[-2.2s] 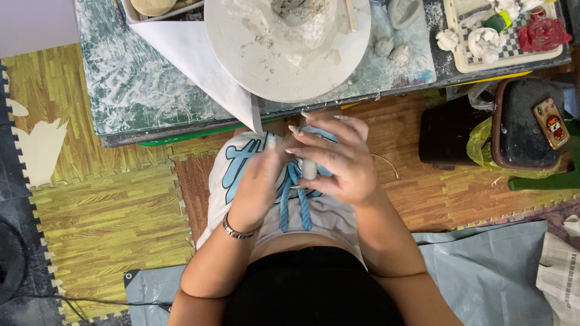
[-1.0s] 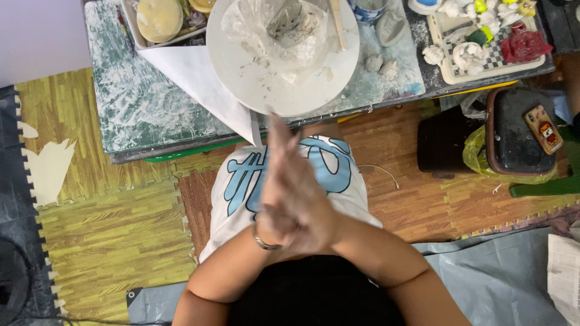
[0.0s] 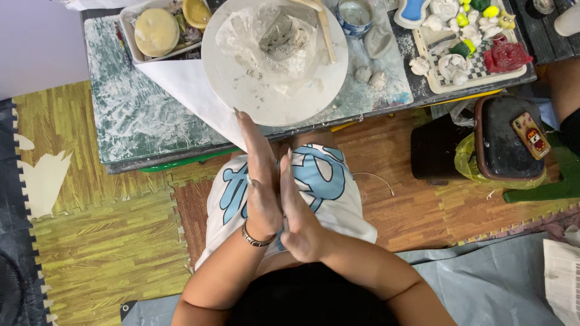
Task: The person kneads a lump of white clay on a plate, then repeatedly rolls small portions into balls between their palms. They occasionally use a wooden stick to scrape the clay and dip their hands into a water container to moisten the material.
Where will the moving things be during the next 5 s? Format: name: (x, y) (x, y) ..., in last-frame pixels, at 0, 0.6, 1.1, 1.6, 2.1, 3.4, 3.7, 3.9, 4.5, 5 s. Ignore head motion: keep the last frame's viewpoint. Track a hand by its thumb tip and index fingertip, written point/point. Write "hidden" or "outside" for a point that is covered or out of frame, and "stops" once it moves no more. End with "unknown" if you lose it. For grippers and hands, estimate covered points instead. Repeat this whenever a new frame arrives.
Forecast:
small rolled clay piece: hidden hidden (316, 201) (324, 207) (300, 226) hidden hidden hidden (342, 217) (303, 193)
left hand: (253, 187)/(249, 125) (304, 222)/(304, 151) (305, 236)/(309, 166) (316, 247)/(315, 169) (278, 228)/(284, 143) (288, 203)/(271, 140) (304, 259)/(303, 165) (276, 205)/(279, 136) (348, 228)/(340, 186) (308, 197)/(314, 179)
right hand: (288, 223)/(293, 154) (317, 160)/(366, 126) (332, 158)/(341, 113) (370, 178)/(378, 114) (320, 234)/(338, 150) (330, 253)/(334, 159) (383, 164)/(349, 130) (309, 272)/(325, 185) (408, 156)/(414, 119) (308, 226)/(296, 175)

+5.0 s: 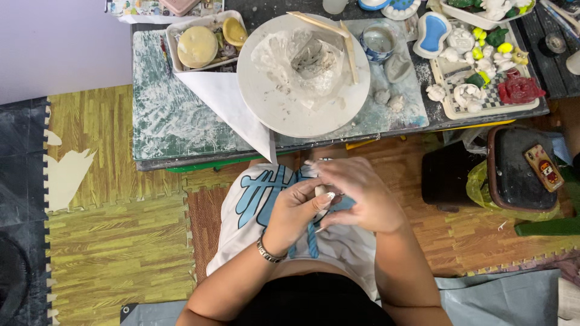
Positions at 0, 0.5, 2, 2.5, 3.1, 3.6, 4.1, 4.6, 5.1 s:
small rolled clay piece: (322, 193) (324, 199) (309, 115) hidden hidden hidden hidden hidden (313, 96)
thin wooden sculpting stick: (350, 53) (350, 53) (350, 53) (350, 53) (350, 53) (350, 53) (359, 57) (378, 29) (336, 39)
left hand: (326, 198)/(331, 183) (326, 209)/(329, 189) (310, 120)/(314, 117) (307, 105)/(312, 105) (306, 108)/(307, 108) (289, 81)/(297, 74) (304, 109)/(301, 74) (314, 118)/(307, 99) (308, 95)/(298, 83)
right hand: (324, 224)/(318, 173) (318, 212)/(315, 186) (306, 126)/(302, 92) (303, 107)/(301, 83) (300, 111)/(298, 88) (362, 72)/(371, 59) (365, 82)/(375, 74) (392, 14)/(400, 21) (322, 34)/(331, 33)

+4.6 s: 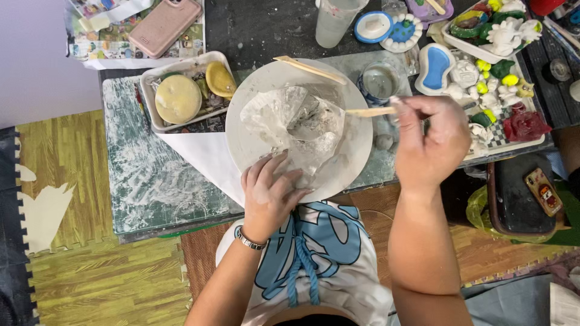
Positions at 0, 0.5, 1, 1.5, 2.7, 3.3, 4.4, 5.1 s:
thin wooden sculpting stick: (379, 111) (328, 105) (344, 99) (343, 103) (359, 115) (368, 114) (366, 126) (364, 115)
left hand: (308, 191)/(298, 173) (301, 177)/(288, 168) (321, 123)/(312, 88) (311, 125)/(307, 88) (310, 129)/(305, 91) (311, 128)/(297, 88) (295, 119)/(299, 88) (295, 118)/(302, 89)
right hand: (396, 98)/(405, 107) (312, 105)/(322, 101) (334, 96)/(334, 96) (330, 96)/(332, 98) (349, 109)/(347, 112) (349, 99)/(346, 99) (359, 116)/(362, 116) (359, 107)/(358, 108)

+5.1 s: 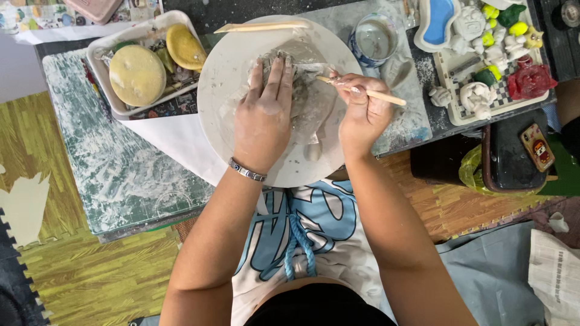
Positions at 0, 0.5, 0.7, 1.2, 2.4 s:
thin wooden sculpting stick: (362, 91) (360, 88) (354, 83) (338, 88) (340, 106)
left hand: (281, 98)/(288, 62) (279, 100)/(288, 63) (285, 100)/(289, 63) (279, 101)/(287, 62) (298, 111)/(285, 57)
right hand: (356, 83)/(355, 83) (344, 80)/(340, 84) (340, 77)/(334, 81) (327, 77)/(320, 82) (325, 98)/(327, 97)

